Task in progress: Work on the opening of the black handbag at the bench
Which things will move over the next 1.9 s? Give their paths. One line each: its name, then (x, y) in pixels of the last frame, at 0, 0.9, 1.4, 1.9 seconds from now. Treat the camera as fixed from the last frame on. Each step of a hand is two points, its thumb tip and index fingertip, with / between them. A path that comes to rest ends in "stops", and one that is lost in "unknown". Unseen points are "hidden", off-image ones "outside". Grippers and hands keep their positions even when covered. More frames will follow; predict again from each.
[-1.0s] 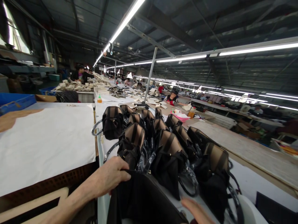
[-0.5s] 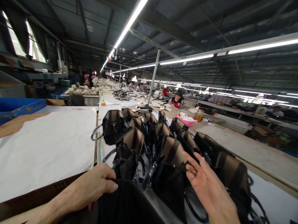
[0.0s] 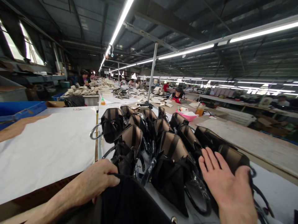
black handbag: (128, 204) (129, 212) (127, 210) (126, 209)
right hand: (245, 162)/(218, 152) (245, 176)/(216, 162) (244, 171)/(215, 161) (237, 169)/(209, 159)

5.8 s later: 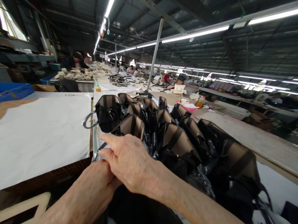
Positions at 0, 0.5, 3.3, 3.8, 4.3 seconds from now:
right hand: (103, 151)/(107, 156) (91, 204)/(95, 191) unknown

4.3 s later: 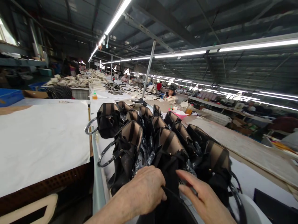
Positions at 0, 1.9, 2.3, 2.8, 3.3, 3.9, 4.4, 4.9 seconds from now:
black handbag: (170, 212) outside outside outside outside outside outside outside
left hand: (164, 198)/(159, 201) outside/(172, 202) outside/(159, 199) (155, 218)/(161, 223) outside/(157, 205) outside (114, 223)/outside (122, 213)/(126, 222)

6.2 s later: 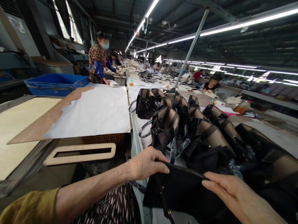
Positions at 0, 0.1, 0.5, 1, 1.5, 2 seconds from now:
black handbag: (185, 193) (185, 193) (185, 195) (188, 197) stops
left hand: (170, 172)/(171, 172) (170, 173)/(171, 172) (169, 173)/(169, 168) (170, 174)/(171, 172) (171, 175)/(173, 172) (194, 190)/(180, 185)
right hand: (204, 181)/(202, 178) (204, 182)/(202, 178) (203, 184)/(206, 191) (197, 176)/(194, 178) (198, 174)/(206, 188) (203, 183)/(203, 188)

